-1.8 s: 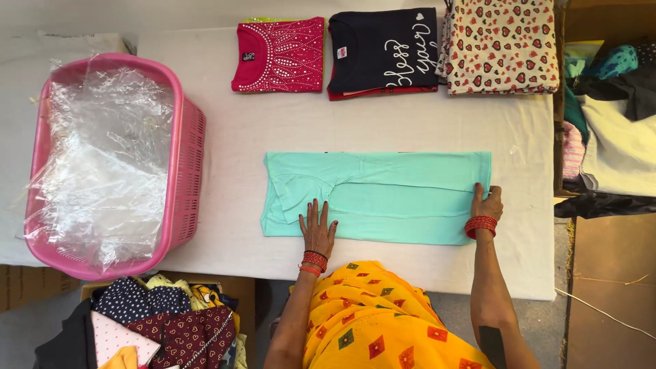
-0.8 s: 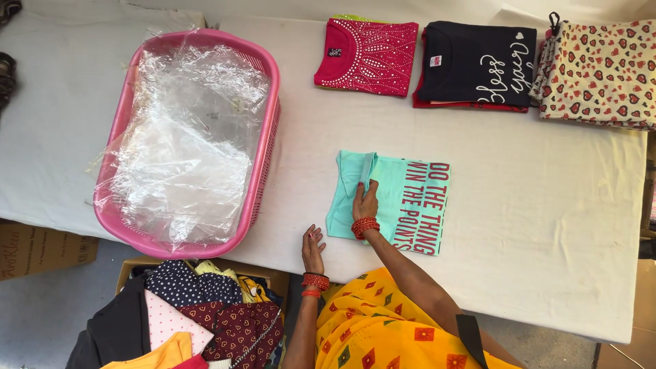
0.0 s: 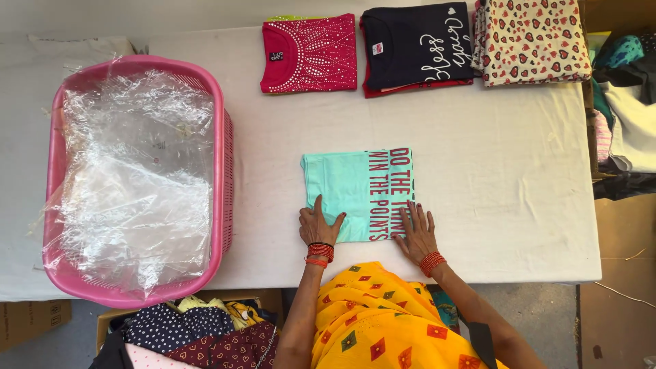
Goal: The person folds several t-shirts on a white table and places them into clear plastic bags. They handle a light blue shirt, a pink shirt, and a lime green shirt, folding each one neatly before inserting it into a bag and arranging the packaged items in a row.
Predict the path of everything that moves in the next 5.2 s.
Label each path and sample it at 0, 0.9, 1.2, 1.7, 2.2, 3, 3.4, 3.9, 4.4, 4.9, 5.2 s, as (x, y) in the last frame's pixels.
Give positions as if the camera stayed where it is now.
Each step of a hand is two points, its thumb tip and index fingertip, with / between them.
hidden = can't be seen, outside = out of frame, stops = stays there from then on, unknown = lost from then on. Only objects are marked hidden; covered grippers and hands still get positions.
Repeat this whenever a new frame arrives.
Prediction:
light blue printed t-shirt: (359, 196) (366, 188) (366, 187) (363, 186) (363, 189) (358, 188) (361, 194) (424, 215) (411, 185) (418, 195) (418, 195)
left hand: (343, 216)/(319, 196) (323, 155)/(313, 143) (317, 153)/(314, 147) (305, 148)/(306, 136) (340, 176)/(334, 155) (320, 223)/(299, 206) (323, 224)/(308, 199) (344, 198)/(355, 194) (412, 227)/(410, 201) (415, 192)/(406, 169) (371, 167)/(361, 153)
right hand: (395, 233)/(403, 207) (416, 151)/(426, 144) (411, 142)/(410, 136) (406, 144)/(415, 133) (401, 171)/(412, 147) (404, 214)/(422, 198) (405, 217)/(406, 215) (498, 184)/(488, 178) (439, 199)/(444, 172) (431, 193)/(438, 165) (483, 159)/(493, 139)

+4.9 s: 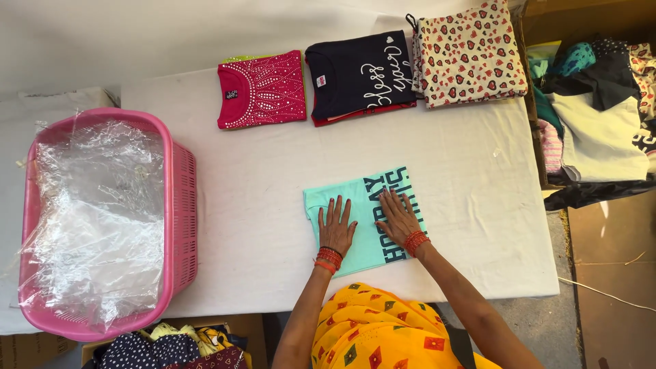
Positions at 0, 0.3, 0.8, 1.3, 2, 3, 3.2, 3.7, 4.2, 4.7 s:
light blue printed t-shirt: (366, 219) (366, 219) (366, 219) (366, 219) (368, 222) (399, 217) (395, 219) (399, 208) (466, 225) (384, 223)
clear plastic bag: hidden hidden (103, 226) (101, 222) (123, 226) (276, 201) stops
left hand: (356, 223)/(347, 200) (316, 200)/(306, 188) (155, 252)/(126, 254) (162, 249)/(141, 253) (134, 226)/(125, 216) (360, 205)/(351, 181) (376, 208)/(369, 182) (390, 243)/(396, 224) (457, 203)/(465, 199) (357, 252)/(358, 248)
right hand: (375, 222)/(380, 194) (426, 185)/(435, 165) (430, 239)/(442, 220) (416, 234)/(432, 224) (419, 240)/(425, 241) (414, 248)/(418, 245) (393, 254)/(396, 256) (427, 232)/(406, 223) (454, 226)/(437, 217) (414, 236)/(418, 225)

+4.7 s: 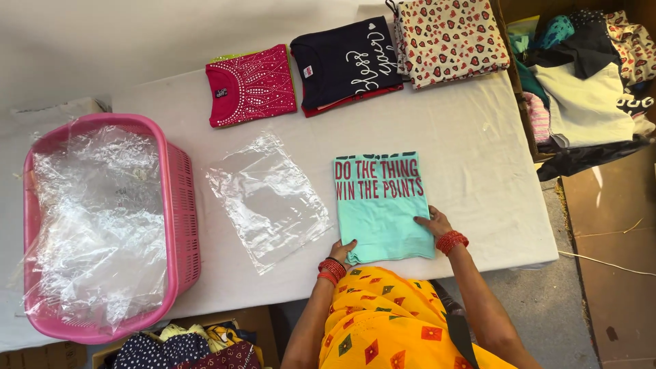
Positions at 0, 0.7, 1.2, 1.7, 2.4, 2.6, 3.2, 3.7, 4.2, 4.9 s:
light blue printed t-shirt: (382, 208) (383, 194) (395, 198) (418, 190) (439, 181) (434, 185) (434, 187) (433, 187) (412, 176) (367, 183)
clear plastic bag: (270, 201) (270, 201) (260, 202) (294, 187) (307, 203) (335, 209) (346, 198) (239, 129) (314, 175) (301, 194)
left hand: (358, 239)/(358, 235) (394, 247)/(387, 232) (283, 258)/(270, 241) (334, 224)/(338, 210) (355, 200)/(357, 201) (359, 197)/(366, 203) (355, 200)/(348, 196) (275, 161)/(274, 145) (368, 222)/(354, 196) (347, 213)/(356, 194)
right hand: (413, 218)/(417, 207) (383, 223)/(391, 225) (409, 220)/(414, 215) (430, 216)/(435, 212) (437, 208)/(442, 203) (436, 210)/(441, 207) (436, 213)/(440, 208) (435, 213)/(439, 208) (424, 220)/(422, 208) (400, 233)/(393, 219)

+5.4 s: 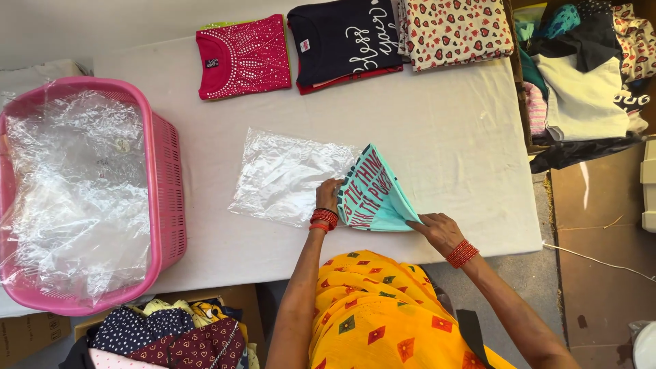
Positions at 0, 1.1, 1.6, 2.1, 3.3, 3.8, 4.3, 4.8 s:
light blue printed t-shirt: (374, 197) (373, 194) (368, 199) (377, 193) (372, 196) (343, 171) (339, 164) (345, 171)
clear plastic bag: (295, 180) (292, 176) (304, 166) (310, 174) (324, 174) (341, 166) (354, 175) (354, 179)
left hand: (331, 196)/(341, 182) (326, 206)/(334, 173) (334, 205)/(343, 171) (345, 208)/(355, 176) (346, 214)/(362, 180) (371, 221)/(398, 194) (369, 226)/(398, 202) (366, 236)/(380, 206)
right hand: (424, 229)/(408, 219) (425, 220)/(415, 212) (416, 230)/(401, 229) (421, 220)/(411, 210) (398, 217)/(371, 197) (360, 194)/(349, 170) (346, 196)/(346, 159) (385, 182)/(378, 164)

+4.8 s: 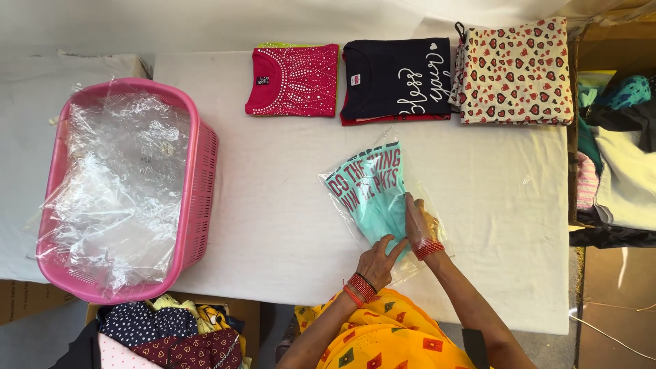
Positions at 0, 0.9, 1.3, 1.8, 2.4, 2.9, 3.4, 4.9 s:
light blue printed t-shirt: (374, 195) (384, 195) (382, 187) (376, 182) (375, 183) (376, 181) (378, 184) (409, 192)
clear plastic bag: (381, 205) (387, 199) (387, 195) (381, 187) (380, 189) (378, 184) (382, 186) (409, 192)
left hand: (384, 265)/(404, 238) (370, 224)/(361, 204) (316, 187)/(307, 183) (288, 195)/(287, 194) (333, 186)/(313, 171) (343, 184)/(329, 164) (371, 205)/(351, 180) (371, 233)/(372, 230)
right hand: (413, 214)/(408, 194) (367, 187)/(370, 165) (354, 197)/(349, 176) (348, 206)/(337, 187) (368, 180)/(367, 159) (387, 206)/(383, 180) (385, 212)/(383, 185) (475, 210)/(463, 207)

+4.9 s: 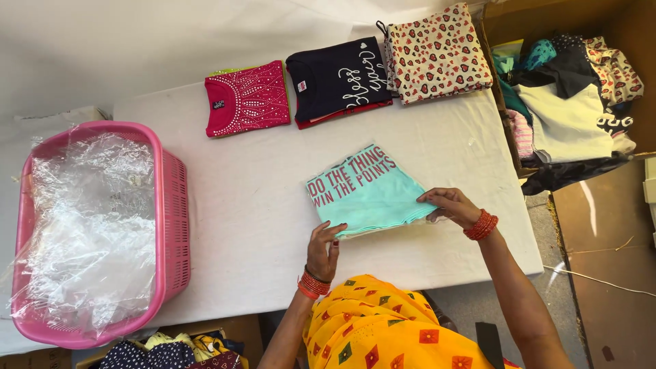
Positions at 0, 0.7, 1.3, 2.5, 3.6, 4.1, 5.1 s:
light blue printed t-shirt: (367, 193) (374, 228) (365, 233) (365, 217) (353, 203) (340, 190) (324, 195)
clear plastic bag: (367, 193) (374, 224) (365, 228) (363, 217) (352, 203) (338, 190) (322, 196)
left hand: (337, 239)/(337, 236) (305, 228)/(296, 219) (314, 252)/(314, 224) (306, 242)/(301, 242) (322, 194)/(303, 179) (304, 200)/(284, 195) (281, 205)/(282, 206)
right hand: (431, 197)/(421, 198) (440, 207)/(436, 206) (416, 231)/(416, 201) (312, 170)/(311, 152) (390, 194)/(406, 174) (377, 181)/(392, 160) (366, 182)/(369, 173)

